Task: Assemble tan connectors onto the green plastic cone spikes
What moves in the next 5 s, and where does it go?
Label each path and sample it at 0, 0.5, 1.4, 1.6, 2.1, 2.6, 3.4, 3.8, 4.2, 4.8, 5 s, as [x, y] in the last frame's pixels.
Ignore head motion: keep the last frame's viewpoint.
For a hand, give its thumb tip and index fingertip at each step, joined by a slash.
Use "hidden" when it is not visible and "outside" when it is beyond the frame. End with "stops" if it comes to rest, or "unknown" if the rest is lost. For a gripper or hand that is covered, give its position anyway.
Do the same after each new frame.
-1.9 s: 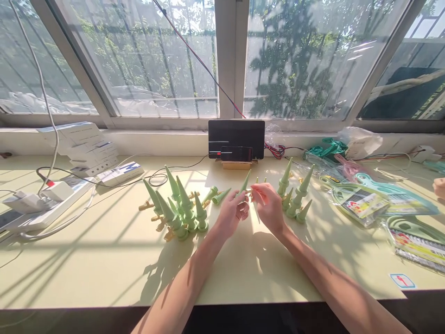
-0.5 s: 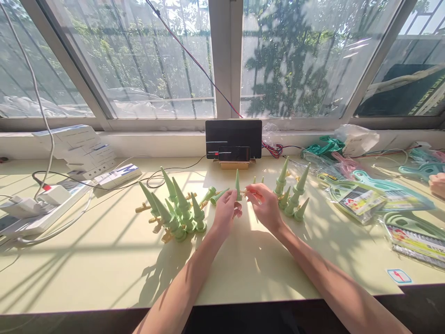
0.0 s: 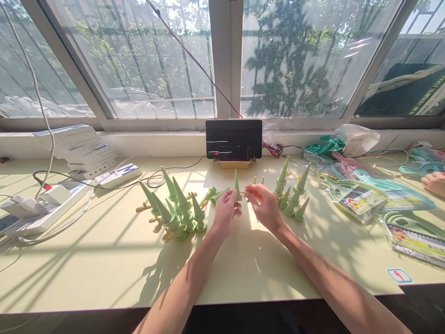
right hand: [247, 194]/[244, 191] [248, 194]/[244, 191] [248, 191]/[246, 191] [248, 192]/[246, 192] [248, 191]/[247, 194] [246, 193]/[244, 195] [245, 194]/[248, 202] [245, 193]/[250, 203] [243, 192]/[248, 206] stops

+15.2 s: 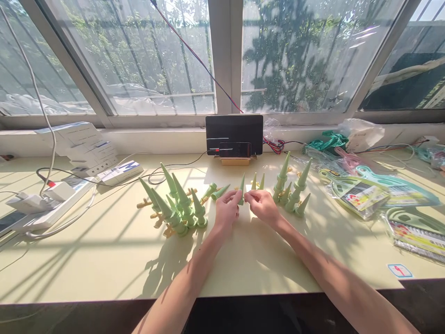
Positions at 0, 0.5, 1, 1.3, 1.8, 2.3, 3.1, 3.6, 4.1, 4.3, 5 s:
left hand: [244, 190]/[244, 196] [247, 191]/[245, 191] [243, 189]/[244, 196] [245, 190]/[245, 192] [245, 190]/[245, 192] [244, 189]/[244, 193] [246, 192]/[246, 193] [244, 190]/[245, 198] [244, 192]/[245, 205] stops

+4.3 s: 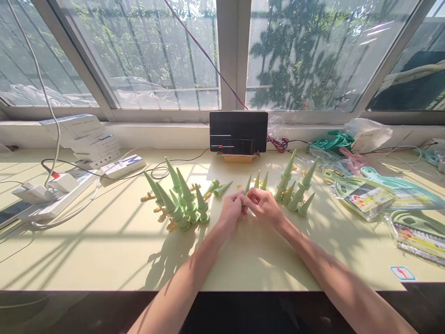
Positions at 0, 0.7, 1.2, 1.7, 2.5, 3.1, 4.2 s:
green plastic cone spike: [247, 187] [246, 187] [242, 185] [236, 203] [234, 207] stops
left hand: [247, 188]/[248, 203] [246, 189]/[248, 203] [245, 191]/[246, 199] [242, 200]/[237, 206] [267, 230]/[258, 241] [269, 235]/[259, 244] [267, 236]/[258, 244]
right hand: [243, 197]/[252, 204] [243, 196]/[253, 205] [244, 190]/[253, 202] [248, 188]/[257, 201] [249, 192]/[249, 197] [247, 194]/[237, 187] [223, 182]/[221, 183]

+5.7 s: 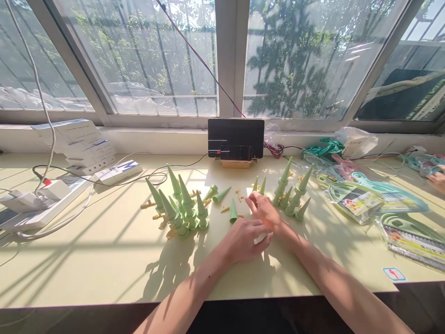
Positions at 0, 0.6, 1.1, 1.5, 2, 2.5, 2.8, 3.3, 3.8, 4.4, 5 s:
green plastic cone spike: [233, 212] [233, 212] [233, 212] [233, 212] [233, 212] [233, 212] [236, 209] [237, 208] [237, 200] [233, 194] [232, 193]
tan connector peg: [241, 217] hidden hidden hidden hidden hidden hidden hidden [242, 207] hidden hidden
left hand: [269, 234]/[262, 243] [249, 206]/[248, 211] [247, 206]/[247, 209] [241, 202]/[244, 206] [239, 200]/[242, 201] [235, 204]/[236, 203] [238, 207]/[237, 207] [239, 210]/[238, 208] [237, 202]/[237, 199] [236, 195]/[236, 198] [236, 195]/[236, 197]
right hand: [246, 197]/[249, 204] [250, 191]/[252, 197] [245, 196]/[247, 202] [246, 196]/[245, 196] [247, 194]/[250, 200] [254, 188]/[255, 200] [254, 188]/[255, 199] [251, 191]/[253, 195] [251, 191]/[253, 193] [250, 194]/[249, 196] [248, 196]/[247, 198]

